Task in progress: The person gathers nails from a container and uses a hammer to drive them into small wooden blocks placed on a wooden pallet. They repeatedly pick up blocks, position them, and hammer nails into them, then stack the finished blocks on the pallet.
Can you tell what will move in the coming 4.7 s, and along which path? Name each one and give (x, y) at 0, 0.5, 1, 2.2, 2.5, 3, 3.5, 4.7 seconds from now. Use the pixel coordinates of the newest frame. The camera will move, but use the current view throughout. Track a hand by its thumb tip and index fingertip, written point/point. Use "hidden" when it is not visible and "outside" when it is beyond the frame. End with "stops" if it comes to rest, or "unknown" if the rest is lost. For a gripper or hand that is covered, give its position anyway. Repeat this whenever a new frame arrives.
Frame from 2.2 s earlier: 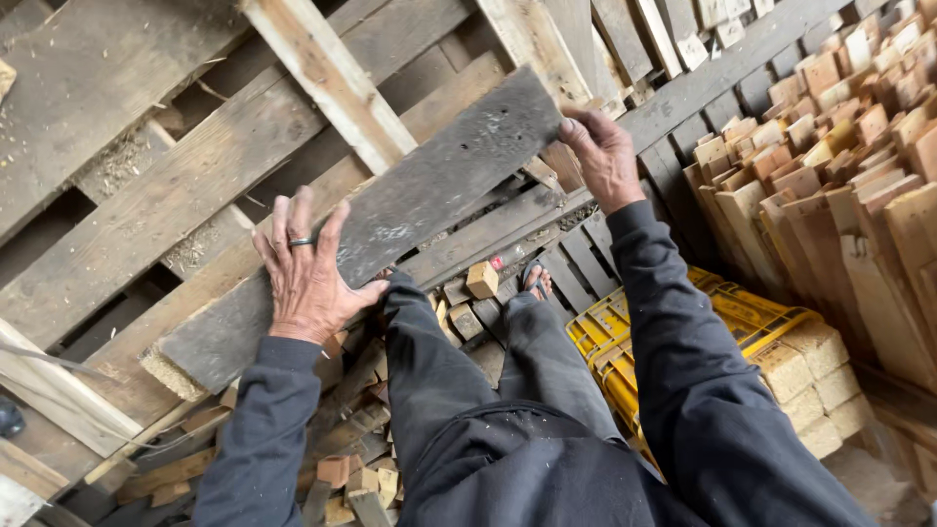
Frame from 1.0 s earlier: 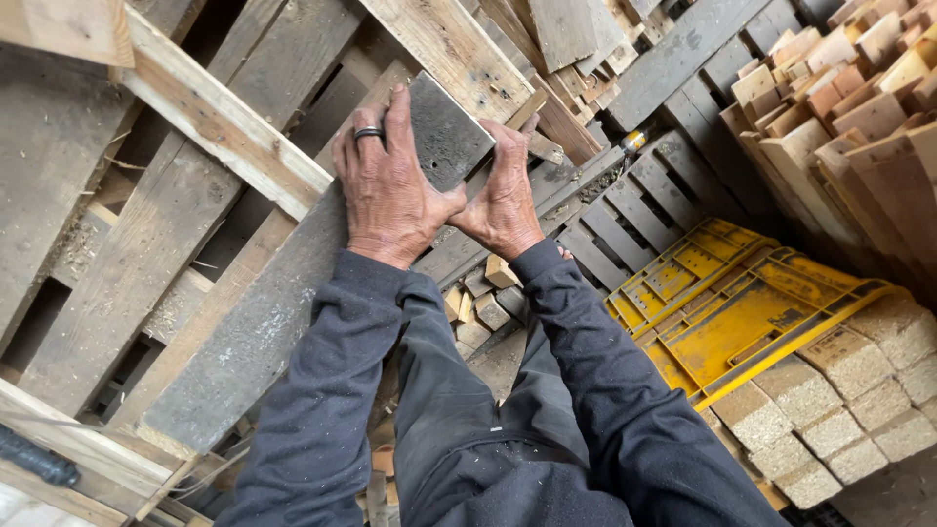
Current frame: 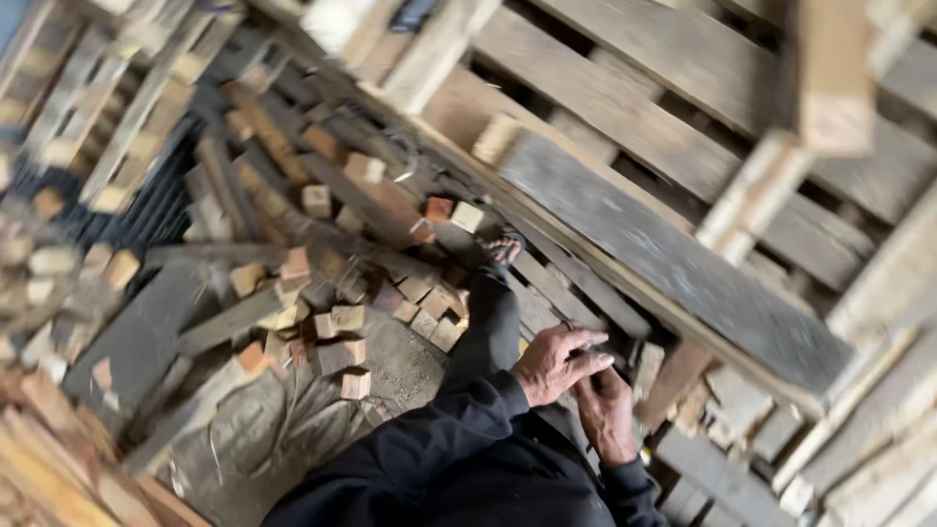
claw hammer: (413, 15) (413, 15) (413, 15) (413, 15) (413, 15) (413, 15) (413, 15) outside
left hand: (602, 351)/(601, 333) (289, 33)/(309, 30) (250, 8)/(261, 4) outside outside outside outside outside
right hand: (579, 366)/(579, 351) (410, 69)/(401, 63) (307, 22)/outside outside (318, 0)/outside outside outside outside/(487, 10)

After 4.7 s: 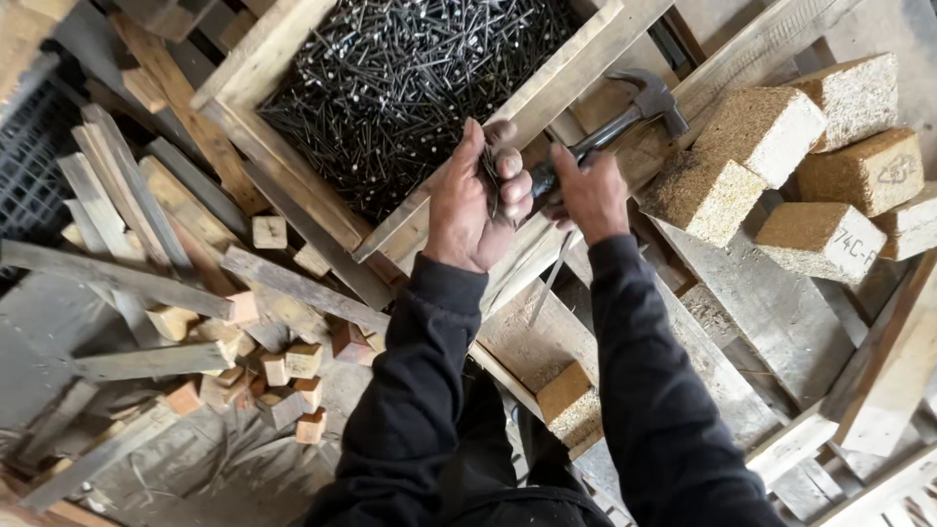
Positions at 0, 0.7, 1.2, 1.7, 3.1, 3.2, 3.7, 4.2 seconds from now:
claw hammer: (600, 138) (679, 265) (786, 508) outside outside outside outside outside
handful of nails: (493, 179) (575, 195) hidden hidden hidden hidden outside outside
left hand: (459, 117)/(501, 127) (537, 148)/(571, 186) (754, 421)/(734, 421) outside outside outside outside outside
right hand: (558, 149)/(582, 168) (604, 283)/(602, 286) (700, 478)/(699, 482) outside outside outside outside outside

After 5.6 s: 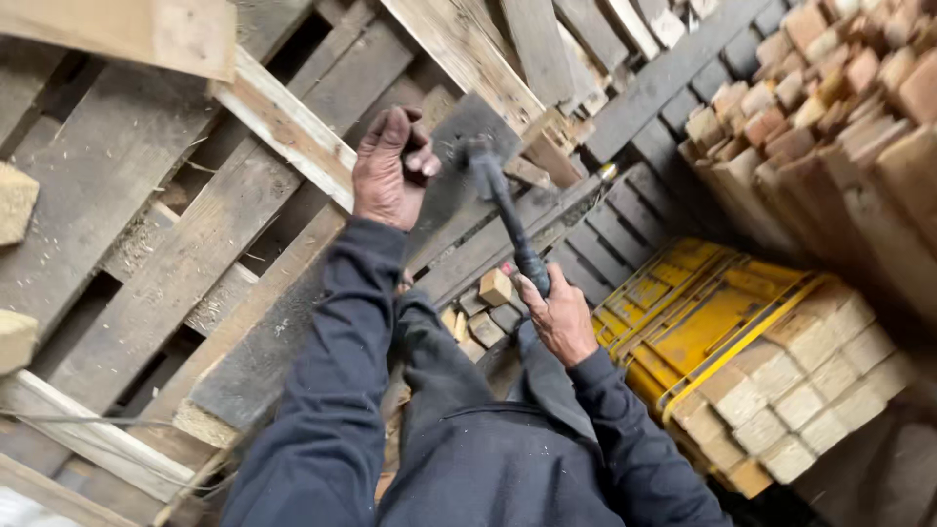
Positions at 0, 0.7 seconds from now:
claw hammer: (512, 222) (489, 248)
left hand: (390, 120)/(409, 120) (432, 160)/(439, 156)
right hand: (519, 281)/(535, 280) (507, 310)/(509, 307)

